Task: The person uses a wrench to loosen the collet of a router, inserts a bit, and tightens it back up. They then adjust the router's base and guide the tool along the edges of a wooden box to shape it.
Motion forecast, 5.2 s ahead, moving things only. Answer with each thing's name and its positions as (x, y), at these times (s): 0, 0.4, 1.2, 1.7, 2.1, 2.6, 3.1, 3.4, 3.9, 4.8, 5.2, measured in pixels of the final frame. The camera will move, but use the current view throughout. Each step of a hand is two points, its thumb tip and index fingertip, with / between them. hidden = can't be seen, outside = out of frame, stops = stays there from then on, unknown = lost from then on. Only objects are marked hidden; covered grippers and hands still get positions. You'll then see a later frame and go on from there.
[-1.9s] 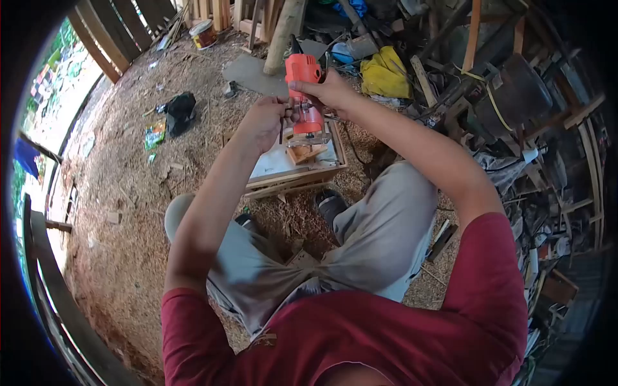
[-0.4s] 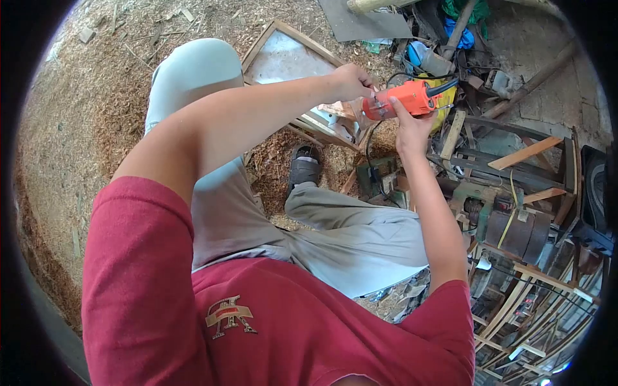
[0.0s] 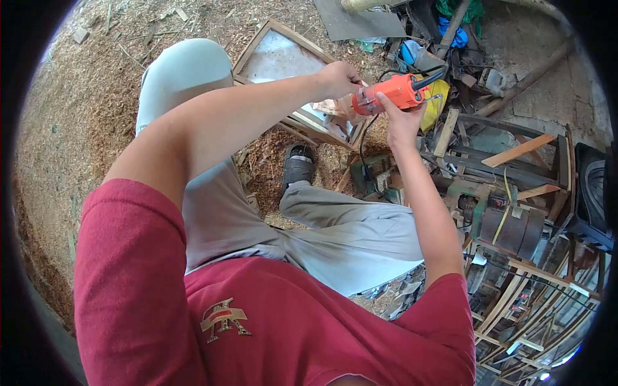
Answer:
silver wrench: (431, 98) (430, 98) (426, 102) (427, 107) (426, 108) hidden hidden hidden (405, 136) (372, 138) (366, 135)
left hand: (358, 92)/(357, 88) (358, 90)/(356, 87) (347, 121)/(355, 84) (349, 121)/(365, 77) (347, 115)/(362, 75) (344, 116)/(359, 77) (345, 116)/(359, 78) (345, 115)/(359, 79) (343, 106)/(361, 88) (354, 117)/(362, 90) (353, 119)/(360, 91)
right hand: (380, 95)/(409, 86) (379, 95)/(409, 85) (373, 102)/(405, 90) (372, 107)/(405, 95) (373, 110)/(403, 94) (374, 109)/(403, 93) (373, 112)/(404, 93) (373, 114)/(402, 93) (419, 122)/(398, 127) (370, 149)/(368, 141) (360, 143)/(370, 131)

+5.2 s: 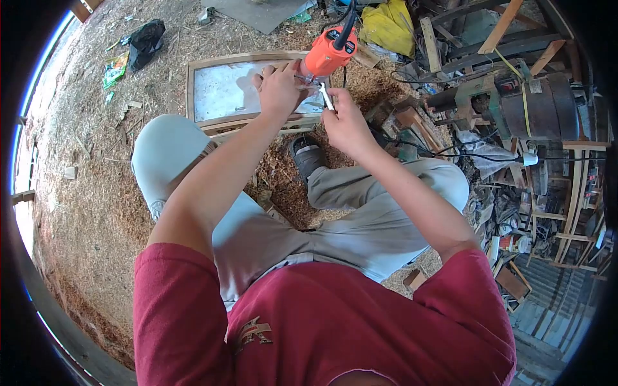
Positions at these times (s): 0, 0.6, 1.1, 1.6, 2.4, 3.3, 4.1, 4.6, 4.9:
silver wrench: (327, 99) (320, 107) (316, 107) (315, 105) (313, 102) (317, 103) stops
right hand: (326, 110)/(329, 93) (316, 122)/(322, 90) (309, 142)/(306, 112) (309, 139)/(307, 130) (304, 134)/(307, 123) (312, 125)/(314, 118) (318, 137)/(315, 128) stops

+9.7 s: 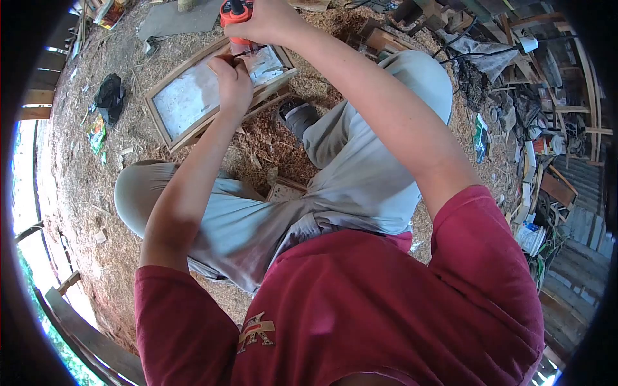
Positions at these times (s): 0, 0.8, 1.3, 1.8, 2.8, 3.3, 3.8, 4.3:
thin black hex key: (239, 55) (239, 61) (241, 67) (246, 54) hidden hidden hidden hidden
left hand: (237, 62)/(230, 58) (234, 62)/(236, 56) (238, 63)/(237, 58) (242, 56)/(233, 51) (269, 47)/(236, 33) (263, 43)/(240, 34) (267, 40)/(236, 30) (266, 38)/(234, 30)
right hand: (228, 25)/outside (236, 25)/(265, 1) (237, 27)/(265, 3) (234, 26)/(258, 5) (233, 27)/(258, 5) (228, 36)/(263, 4) (231, 27)/(261, 9) (306, 6)/(306, 19)

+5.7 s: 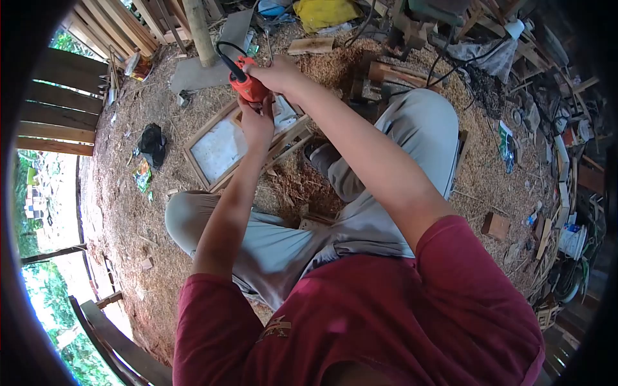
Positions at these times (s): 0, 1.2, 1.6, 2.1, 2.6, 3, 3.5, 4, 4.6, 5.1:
silver wrench: hidden hidden hidden hidden (290, 117) (289, 117) (291, 116) (279, 113) stops
left hand: (269, 97)/(243, 90) (242, 90)/(261, 100) (250, 87)/(246, 87) (232, 84)/(256, 101) (233, 83)/(256, 95) (246, 79)/(249, 83) (246, 80)/(250, 85) (247, 79)/(247, 80) stops
right hand: (245, 66)/(264, 75) (245, 73)/(267, 75) (249, 69)/(271, 76) (297, 122)/(296, 131) (289, 119)/(288, 128) (291, 118)/(291, 126) (292, 121)/(290, 126) (285, 115)/(283, 134) (273, 115)/(276, 120) (283, 113)/(287, 122)

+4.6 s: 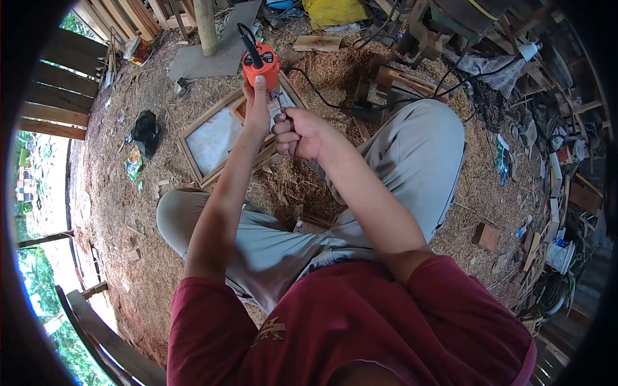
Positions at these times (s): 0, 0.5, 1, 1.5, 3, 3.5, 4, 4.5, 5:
silver wrench: (283, 110) (286, 110) (292, 116) (287, 113) (289, 111) (305, 81) (297, 78) stops
right hand: (280, 112)/(283, 118) (289, 111)/(294, 121) (296, 120)/(294, 136) (289, 119)/(288, 134) (290, 117)/(289, 132) (284, 103)/(298, 103) (277, 99)/(291, 100) (278, 103)/(294, 105) (278, 104)/(295, 102)

